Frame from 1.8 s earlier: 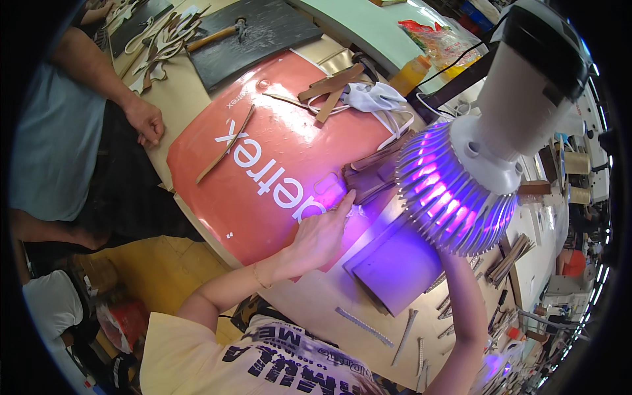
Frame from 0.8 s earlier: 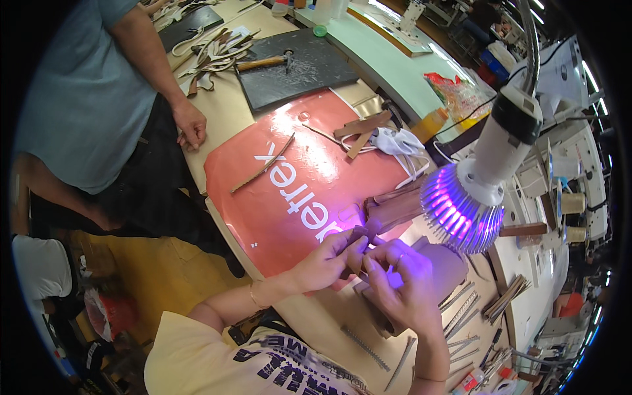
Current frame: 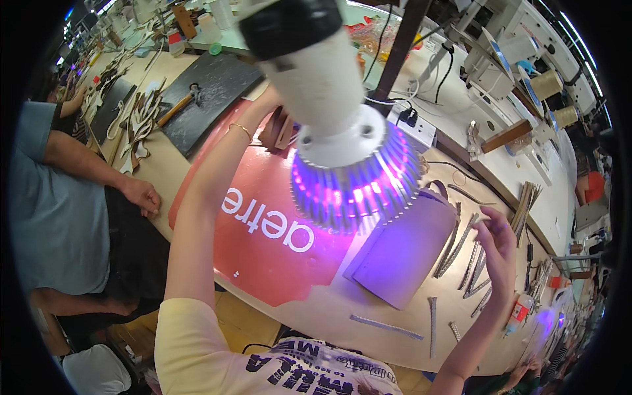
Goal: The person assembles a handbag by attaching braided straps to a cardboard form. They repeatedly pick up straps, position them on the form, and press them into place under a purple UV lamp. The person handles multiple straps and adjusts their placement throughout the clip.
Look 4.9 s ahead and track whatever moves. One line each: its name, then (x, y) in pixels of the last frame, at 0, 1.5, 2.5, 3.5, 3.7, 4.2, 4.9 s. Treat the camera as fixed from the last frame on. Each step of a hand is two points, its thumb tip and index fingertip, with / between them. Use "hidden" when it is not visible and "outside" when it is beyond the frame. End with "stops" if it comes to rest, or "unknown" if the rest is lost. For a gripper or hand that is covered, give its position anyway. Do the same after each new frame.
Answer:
brown leather strip: hidden hidden (370, 335) (428, 253) (415, 251) (411, 241) (420, 256)
silver braided strap: (387, 328) (387, 328) (387, 328) (387, 328) (387, 328) (384, 324) (407, 318)
left hand: (303, 81)/(305, 77) (376, 143)/(373, 140) (364, 322)/(364, 317) (419, 224)/(412, 226) (403, 227)/(396, 228) (380, 220)/(383, 212) (371, 288)/(380, 283)
right hand: (478, 225)/(479, 209) (466, 308)/(467, 302) (346, 347)/(351, 303) (445, 283)/(438, 284) (438, 278)/(433, 280) (361, 326)/(368, 316) (396, 322)/(407, 312)

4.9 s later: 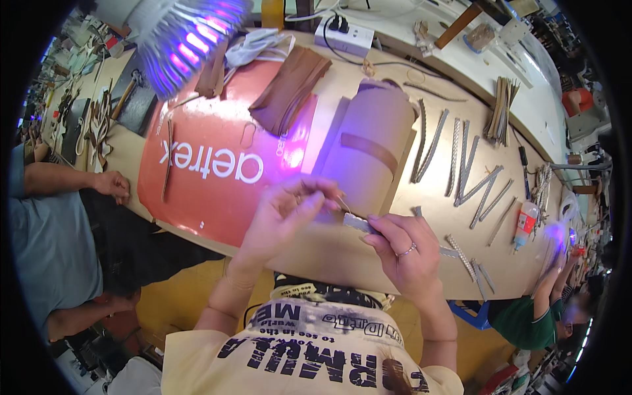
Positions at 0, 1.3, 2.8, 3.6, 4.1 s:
brown leather strip: (370, 149) (374, 155) (353, 154) stops
silver braided strap: (380, 231) (383, 122) (325, 124) stops
left hand: (318, 196)/(331, 190) (346, 151)/(340, 138) (336, 153)/(332, 133) (329, 142)/(326, 125) (329, 141)/(325, 133)
right hand: (365, 237)/(373, 220) (410, 145)/(400, 141) (361, 147)/(362, 142) (358, 147)/(360, 146) (365, 149)/(375, 141)

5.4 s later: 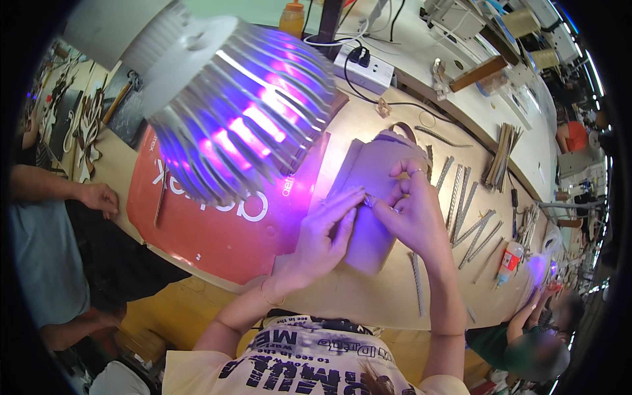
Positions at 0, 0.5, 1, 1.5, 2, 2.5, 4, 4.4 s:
brown leather strip: (368, 201) (381, 212) (376, 213) (375, 215) (368, 217) (373, 215) (399, 215) (378, 213)
silver braided strap: (368, 200) (389, 212) (381, 212) (378, 214) (371, 217) (375, 214) (398, 217) (377, 215)
left hand: (352, 211)/(359, 192) (347, 213)/(357, 192) (342, 215)/(353, 191) (337, 214)/(348, 190) (327, 214)/(339, 189) (327, 208)/(340, 185) unknown
right hand: (374, 200)/(391, 174) (403, 222)/(410, 231) (397, 220)/(397, 232) (399, 223)/(393, 232) (393, 226)/(385, 235) (400, 224)/(399, 218) (417, 237)/(424, 222) (404, 238)/(407, 230)

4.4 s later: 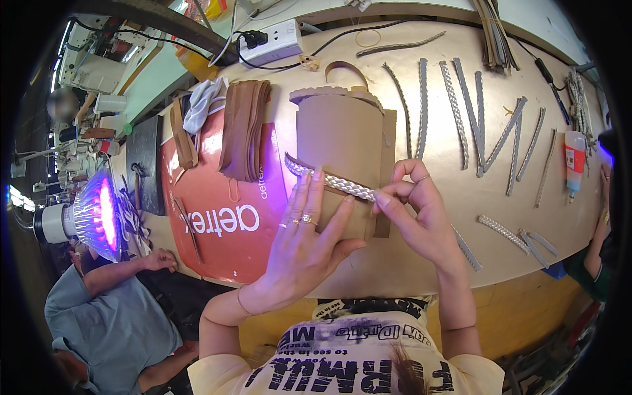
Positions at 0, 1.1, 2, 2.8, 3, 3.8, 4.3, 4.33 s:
left hand: (357, 245)/(349, 198) (354, 248)/(336, 190) (351, 252)/(346, 203) (361, 248)/(357, 199) (359, 252)/(356, 200) (357, 260)/(356, 206) stops
right hand: (381, 195)/(388, 181) (378, 196)/(395, 184) (378, 196)/(396, 187) (371, 203)/(393, 186) (379, 203)/(399, 190) (376, 197)/(394, 191) stops

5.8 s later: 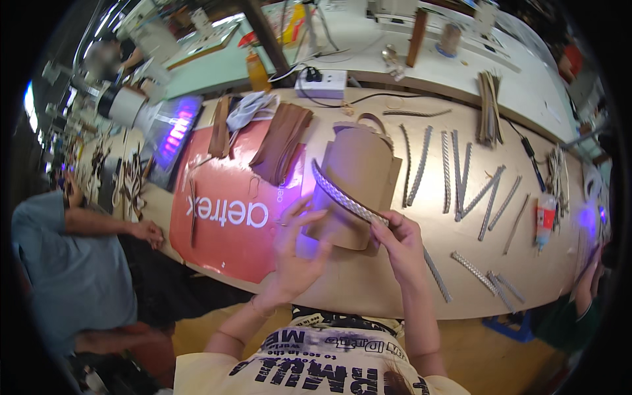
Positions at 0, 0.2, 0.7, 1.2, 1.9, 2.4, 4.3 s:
brown leather strip: (345, 197) (311, 238) (354, 187) (348, 194) (361, 180) (330, 198) (211, 211)
silver braided strap: (344, 200) (311, 241) (355, 189) (348, 194) (362, 180) (335, 197) hidden
left hand: (336, 236)/(321, 204) (256, 238)/(276, 216) (304, 183)/(290, 162) (346, 227)/(333, 183) (360, 213)/(330, 171) (300, 215)/(301, 198) (206, 217)/(214, 208)
right hand: (371, 222)/(365, 215) (358, 259)/(354, 257) (410, 203)/(421, 190) (337, 232)/(365, 191) (377, 215)/(394, 190) (371, 226)/(382, 202) (368, 247)/(369, 234)

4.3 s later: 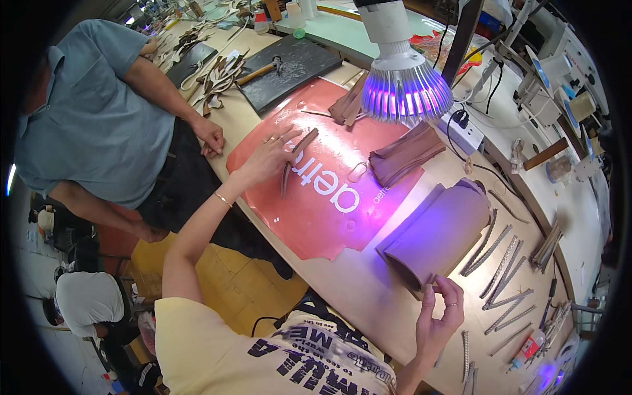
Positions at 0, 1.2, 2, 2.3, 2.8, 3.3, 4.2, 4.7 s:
brown leather strip: (293, 158) (282, 148) stops
silver braided strap: (438, 357) (448, 321) (470, 298) (468, 287) (469, 289) (470, 291) (471, 283) (475, 275)
brown leather strip: hidden hidden hidden hidden hidden (409, 142) (400, 160) (264, 172)
left hand: (282, 159)/(298, 158) (371, 211)/(375, 195) (423, 130)/(428, 124) (426, 140)/(434, 133) (426, 143)/(429, 136) (427, 136)/(426, 134) (411, 153)/(419, 145) (238, 130)/(240, 120)
right hand: (431, 288)/(439, 278) (442, 317)/(451, 316) (473, 294)/(468, 290) (471, 286)/(465, 282) (471, 290)/(466, 286) (474, 290)/(471, 285) (483, 267)/(480, 259) (488, 268)/(489, 258)

